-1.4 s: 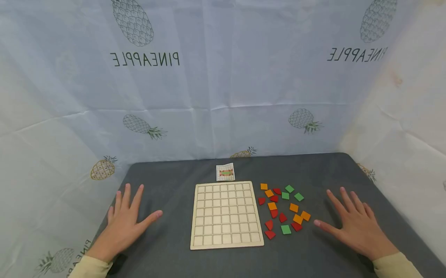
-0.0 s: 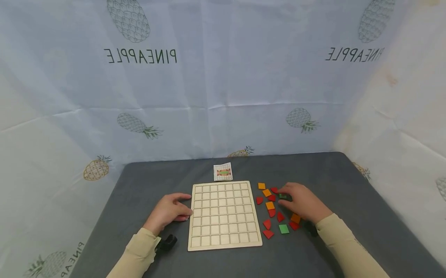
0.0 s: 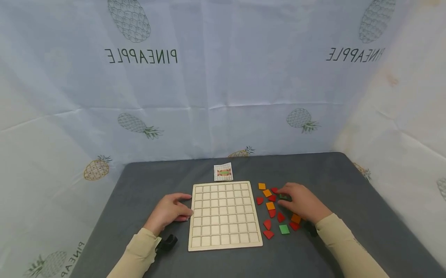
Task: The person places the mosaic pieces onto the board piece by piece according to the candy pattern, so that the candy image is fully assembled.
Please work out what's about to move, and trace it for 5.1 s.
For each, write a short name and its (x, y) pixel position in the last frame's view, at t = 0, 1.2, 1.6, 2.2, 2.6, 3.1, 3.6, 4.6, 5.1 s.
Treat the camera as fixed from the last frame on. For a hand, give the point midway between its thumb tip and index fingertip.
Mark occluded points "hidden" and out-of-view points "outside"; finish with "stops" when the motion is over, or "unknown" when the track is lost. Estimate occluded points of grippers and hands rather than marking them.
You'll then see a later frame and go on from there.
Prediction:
red quarter-circle tile: (272, 198) (272, 199) (270, 198) (250, 197) (247, 201) stops
right hand: (279, 202) (275, 204) (271, 202) (251, 201) (249, 205) (249, 204) (249, 204) (299, 209) (306, 222)

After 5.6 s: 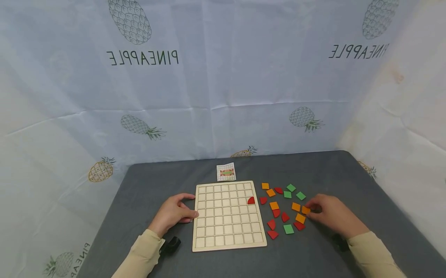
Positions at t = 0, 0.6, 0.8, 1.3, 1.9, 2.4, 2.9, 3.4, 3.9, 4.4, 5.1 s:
orange square tile: (306, 210) (270, 200) (261, 202) (253, 207) stops
right hand: (307, 216) (272, 205) (263, 207) (254, 211) (253, 212) (253, 213) (262, 212) (288, 220) (300, 227) (293, 223) (281, 194)

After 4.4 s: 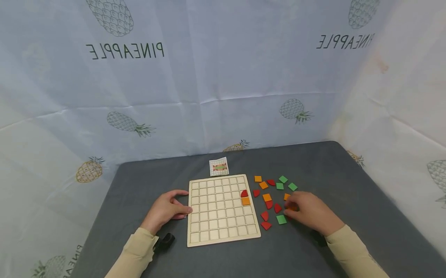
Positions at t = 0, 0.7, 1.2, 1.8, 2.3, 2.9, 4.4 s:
red quarter-circle tile: (271, 183) (271, 183) (272, 184) (251, 202) (249, 209) stops
right hand: (286, 214) (273, 187) (273, 190) (253, 208) (251, 215) (250, 215) (245, 197)

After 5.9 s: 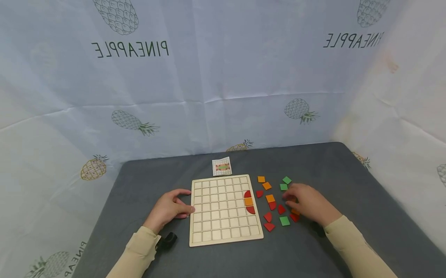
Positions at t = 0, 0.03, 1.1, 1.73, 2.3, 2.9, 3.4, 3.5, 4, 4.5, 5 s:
red quarter-circle tile: (295, 217) (295, 217) (295, 217) (295, 217) (295, 217) (292, 214) (295, 214) (293, 213) (255, 195) (239, 194) (238, 195)
right hand: (286, 205) (286, 206) (279, 210) (286, 212) (296, 221) (291, 219) (293, 219) (292, 218) (253, 199) (237, 198) (238, 198)

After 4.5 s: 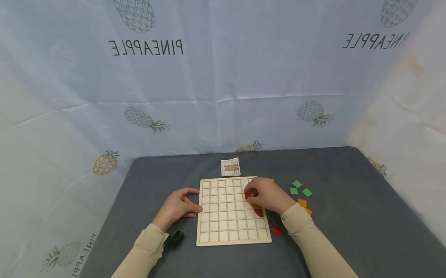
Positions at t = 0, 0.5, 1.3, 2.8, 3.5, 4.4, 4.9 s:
green square tile: (307, 192) (307, 192) (307, 192) (306, 192) (274, 197) (248, 205) (248, 204)
right hand: (246, 200) (247, 200) (260, 195) (309, 197) (275, 202) (248, 208) (248, 208)

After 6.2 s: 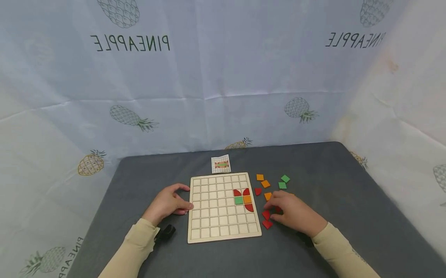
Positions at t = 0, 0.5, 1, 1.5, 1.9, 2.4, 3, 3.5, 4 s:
red quarter-circle tile: (266, 215) (266, 215) (262, 211) (242, 206) (240, 208) stops
right hand: (269, 217) (266, 221) (262, 217) (241, 211) (239, 213) (239, 213) (239, 212) (269, 190) (288, 181)

